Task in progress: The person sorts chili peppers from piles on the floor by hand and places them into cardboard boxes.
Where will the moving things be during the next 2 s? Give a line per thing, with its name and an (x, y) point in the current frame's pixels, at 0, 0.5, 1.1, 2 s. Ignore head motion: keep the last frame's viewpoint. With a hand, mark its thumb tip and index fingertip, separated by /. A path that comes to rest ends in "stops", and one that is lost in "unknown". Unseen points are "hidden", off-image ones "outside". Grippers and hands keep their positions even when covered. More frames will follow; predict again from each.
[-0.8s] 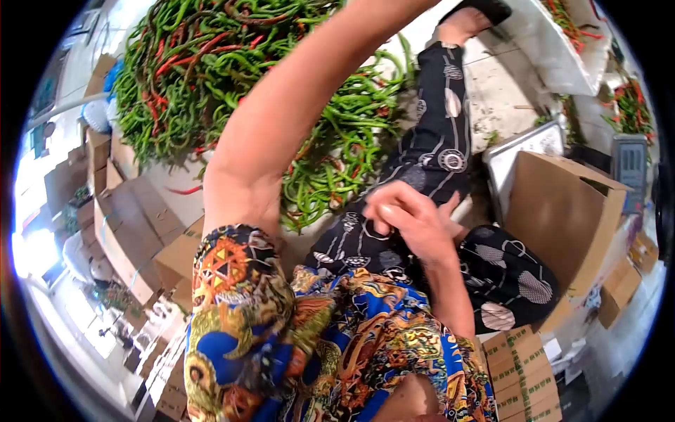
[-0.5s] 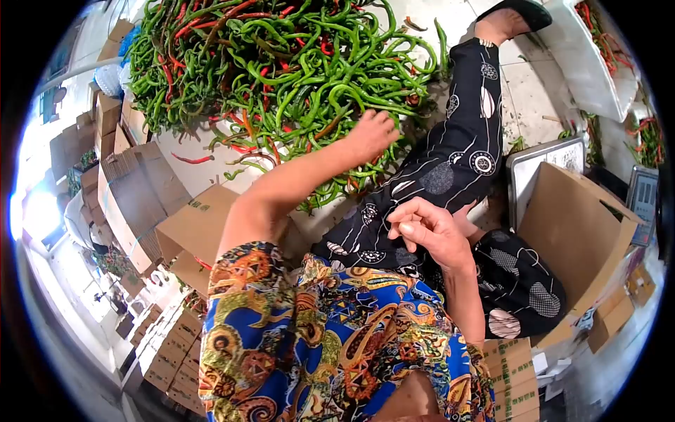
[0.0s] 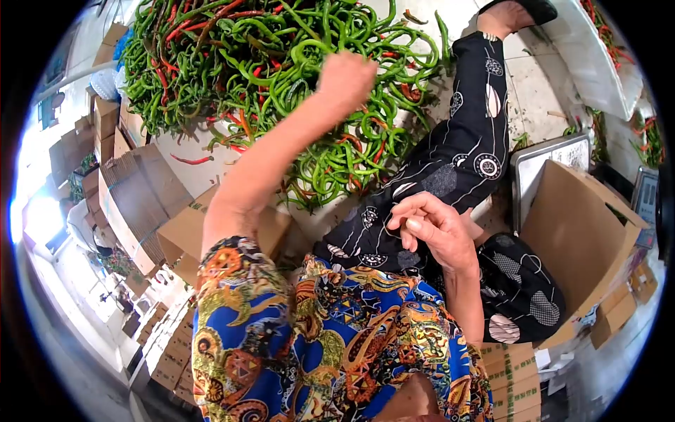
left hand: (365, 82)/(366, 76) (409, 96)/(405, 91) (562, 54)/(553, 44) (360, 127)/(360, 108)
right hand: (411, 220)/(396, 211) (416, 209)/(397, 200) (419, 210)/(403, 199) (411, 204)/(393, 195)

